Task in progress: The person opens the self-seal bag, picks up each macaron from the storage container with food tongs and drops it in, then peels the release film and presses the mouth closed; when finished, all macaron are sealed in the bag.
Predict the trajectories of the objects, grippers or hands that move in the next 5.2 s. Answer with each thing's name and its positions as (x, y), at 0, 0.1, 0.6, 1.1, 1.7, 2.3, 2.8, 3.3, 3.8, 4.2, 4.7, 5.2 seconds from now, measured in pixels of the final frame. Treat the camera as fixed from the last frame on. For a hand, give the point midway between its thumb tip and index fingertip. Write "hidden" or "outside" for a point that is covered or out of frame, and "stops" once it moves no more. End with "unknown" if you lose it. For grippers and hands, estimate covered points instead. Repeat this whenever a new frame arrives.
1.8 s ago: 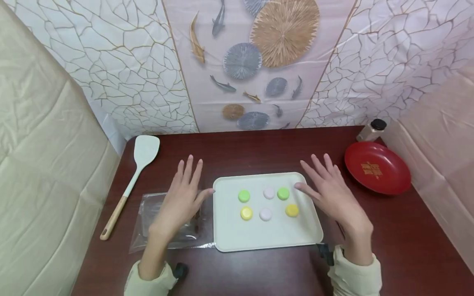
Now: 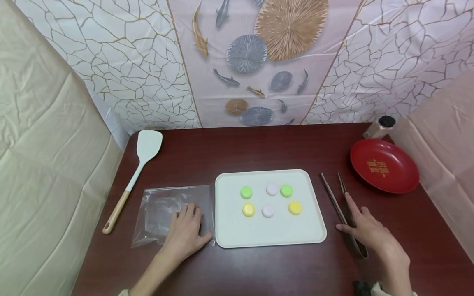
metal food tongs: (346, 212) (346, 212) (346, 212) (343, 210) (335, 194) (331, 220) (324, 219) (261, 216) (237, 225) (222, 225) (204, 222) (189, 219)
yellow macaron: (295, 207) (295, 207) (295, 207) (295, 207) (295, 207) (295, 207) (286, 204) (225, 209) (206, 218) (194, 218) (172, 217) (160, 216)
left hand: (208, 225) (207, 223) (208, 225) (208, 223) (205, 220) (204, 221) (203, 219) (200, 219) (198, 218) (199, 215) (198, 219) (201, 221)
right hand: (344, 209) (345, 209) (346, 207) (348, 210) (344, 203) (346, 228) (336, 225) (275, 220) (256, 225) (239, 225) (221, 221) (207, 220)

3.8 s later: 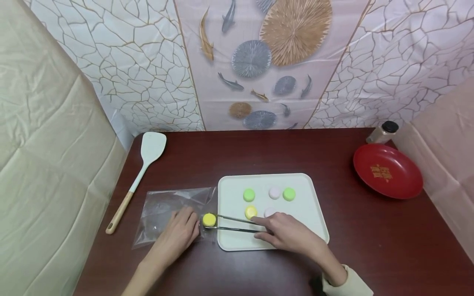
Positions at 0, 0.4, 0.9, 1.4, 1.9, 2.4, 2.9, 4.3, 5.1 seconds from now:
metal food tongs: (242, 225) (226, 226) (208, 223) (194, 220) (187, 217) (192, 215) (206, 223) (323, 212) (322, 212)
yellow macaron: (209, 220) (197, 220) (175, 218) (163, 217) (155, 214) stops
right hand: (258, 228) (241, 227) (223, 223) (210, 222) (205, 218) (206, 218) (221, 222) (334, 219) (336, 220)

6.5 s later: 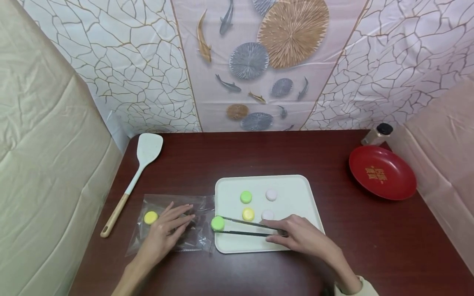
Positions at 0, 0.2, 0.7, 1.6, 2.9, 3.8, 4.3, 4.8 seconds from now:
metal food tongs: (253, 229) (242, 230) (213, 222) (195, 220) (233, 218) (301, 229) (301, 229) (294, 226)
green macaron: (218, 223) (207, 227) (185, 214) (161, 206) (155, 203) stops
right hand: (267, 230) (255, 231) (226, 224) (202, 221) (250, 220) (318, 236) (318, 236) (311, 233)

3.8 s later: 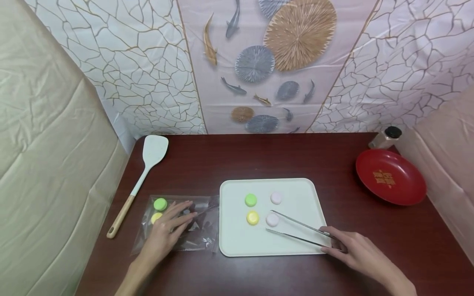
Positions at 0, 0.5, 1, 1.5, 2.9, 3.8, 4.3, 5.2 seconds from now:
metal food tongs: (307, 234) (307, 233) (300, 230) (267, 229) (208, 221) (222, 226) (279, 216) (312, 211)
pale pink macaron: (272, 220) (272, 220) (264, 217) (231, 221) hidden hidden hidden hidden
right hand: (323, 240) (324, 240) (317, 238) (285, 233) (219, 219) (247, 230) (295, 223) (327, 223)

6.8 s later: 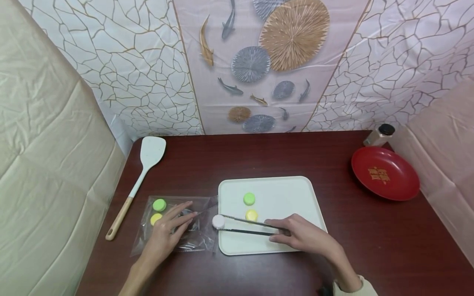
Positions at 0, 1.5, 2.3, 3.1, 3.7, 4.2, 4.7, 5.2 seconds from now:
metal food tongs: (254, 227) (208, 216) (205, 215) (247, 226) (282, 226) (286, 226) (281, 225) (261, 222)
pale pink macaron: (218, 221) (176, 204) (172, 204) stops
yellow macaron: (252, 215) (252, 215) (252, 215) (252, 215) (252, 215) (251, 216) (246, 217) (225, 215)
right hand: (270, 230) (219, 217) (214, 218) (263, 228) (297, 232) (300, 231) (296, 230) (275, 226)

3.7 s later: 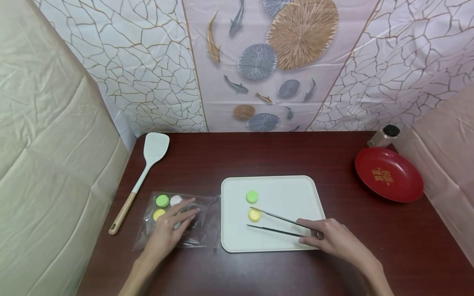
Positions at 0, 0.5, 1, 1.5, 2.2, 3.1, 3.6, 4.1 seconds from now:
metal food tongs: (285, 225) (289, 225) (284, 224) (264, 221) (233, 222) (219, 221) (254, 218) (282, 208)
yellow macaron: (254, 215) (254, 214) (249, 215) (229, 213) (200, 217) (192, 218) stops
right hand: (300, 231) (303, 230) (299, 229) (278, 224) (248, 225) (239, 226) (268, 221) (294, 214)

